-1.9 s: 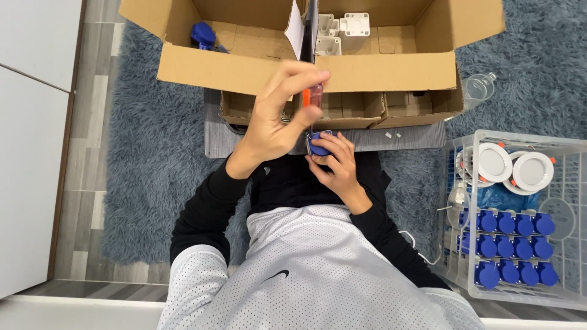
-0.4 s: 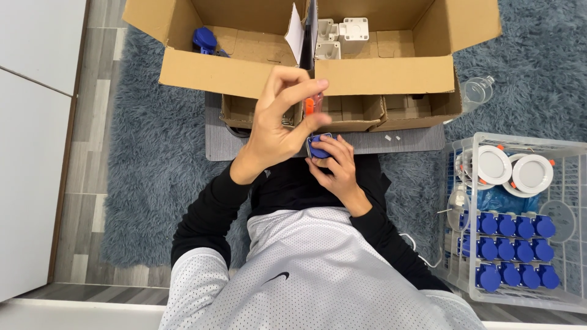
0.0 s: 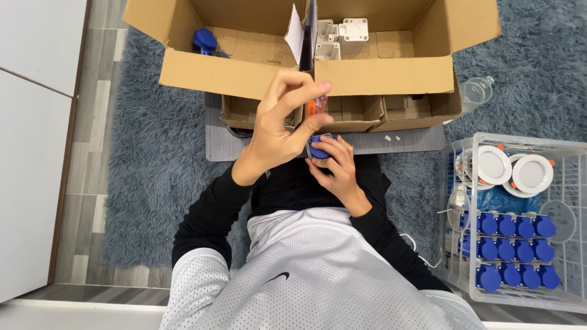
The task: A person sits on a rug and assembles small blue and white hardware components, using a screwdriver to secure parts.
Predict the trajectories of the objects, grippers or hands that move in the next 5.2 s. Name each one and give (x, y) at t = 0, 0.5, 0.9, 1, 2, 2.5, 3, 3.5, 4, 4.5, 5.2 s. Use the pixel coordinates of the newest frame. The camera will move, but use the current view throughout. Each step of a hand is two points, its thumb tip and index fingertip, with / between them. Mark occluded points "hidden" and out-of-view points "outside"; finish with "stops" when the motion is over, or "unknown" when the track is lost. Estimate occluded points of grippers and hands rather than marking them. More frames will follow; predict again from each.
orange and clear handled screwdriver: (315, 108) (319, 112) (321, 114) (320, 113) (318, 111) (321, 111) (320, 112) (323, 115) (322, 113) (323, 115) (326, 117)
left hand: (329, 116)/(331, 82) (322, 114)/(337, 87) (323, 114)/(340, 88) (335, 122)/(337, 90) (327, 118)/(333, 86) (326, 116)/(338, 89) (333, 120)/(338, 90) (327, 114)/(343, 90) (332, 121)/(338, 89) (325, 114)/(343, 91) (330, 116)/(346, 92)

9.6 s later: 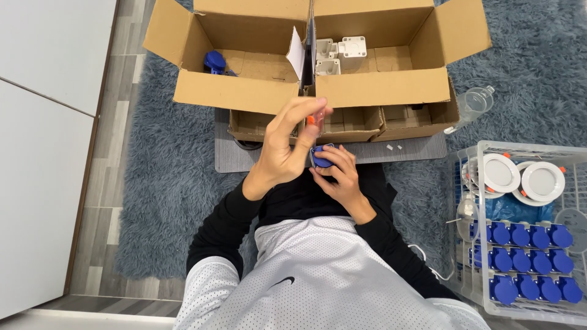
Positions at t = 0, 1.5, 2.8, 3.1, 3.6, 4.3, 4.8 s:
orange and clear handled screwdriver: (316, 122) (314, 124) (288, 161) (298, 228) (323, 226) stops
white socket box with blue cap: (324, 157) (324, 158) (323, 157) (324, 158) (327, 158) (326, 188) (321, 189)
left hand: (319, 127)/(327, 100) (326, 131)/(326, 101) (306, 176)/(294, 147) (302, 220)/(311, 222) (317, 219)/(335, 225) (305, 187)/(319, 177) (320, 202)/(315, 167)
right hand: (311, 168)/(317, 171) (310, 168)/(317, 171) (311, 168)/(317, 172) (312, 168)/(321, 168) (314, 169)/(334, 144) (321, 201)/(332, 166) (324, 198)/(328, 169)

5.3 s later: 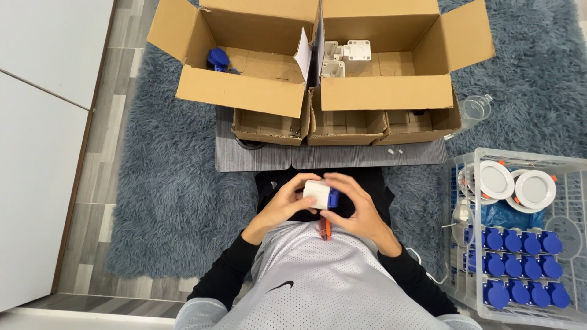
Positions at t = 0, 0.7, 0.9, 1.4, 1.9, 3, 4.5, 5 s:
left hand: (316, 200)/(319, 177) (309, 189)/(315, 171) (312, 192)/(317, 174) (322, 211)/(321, 175) (312, 192)/(320, 177) (318, 199)/(320, 177) (326, 220)/(326, 181) (326, 209)/(326, 180)
right hand: (322, 212)/(326, 179) (325, 206)/(329, 178) (325, 207)/(328, 180) (331, 198)/(333, 171) (323, 210)/(323, 183) (326, 211)/(329, 180) (334, 202)/(333, 175) (341, 198)/(336, 175)

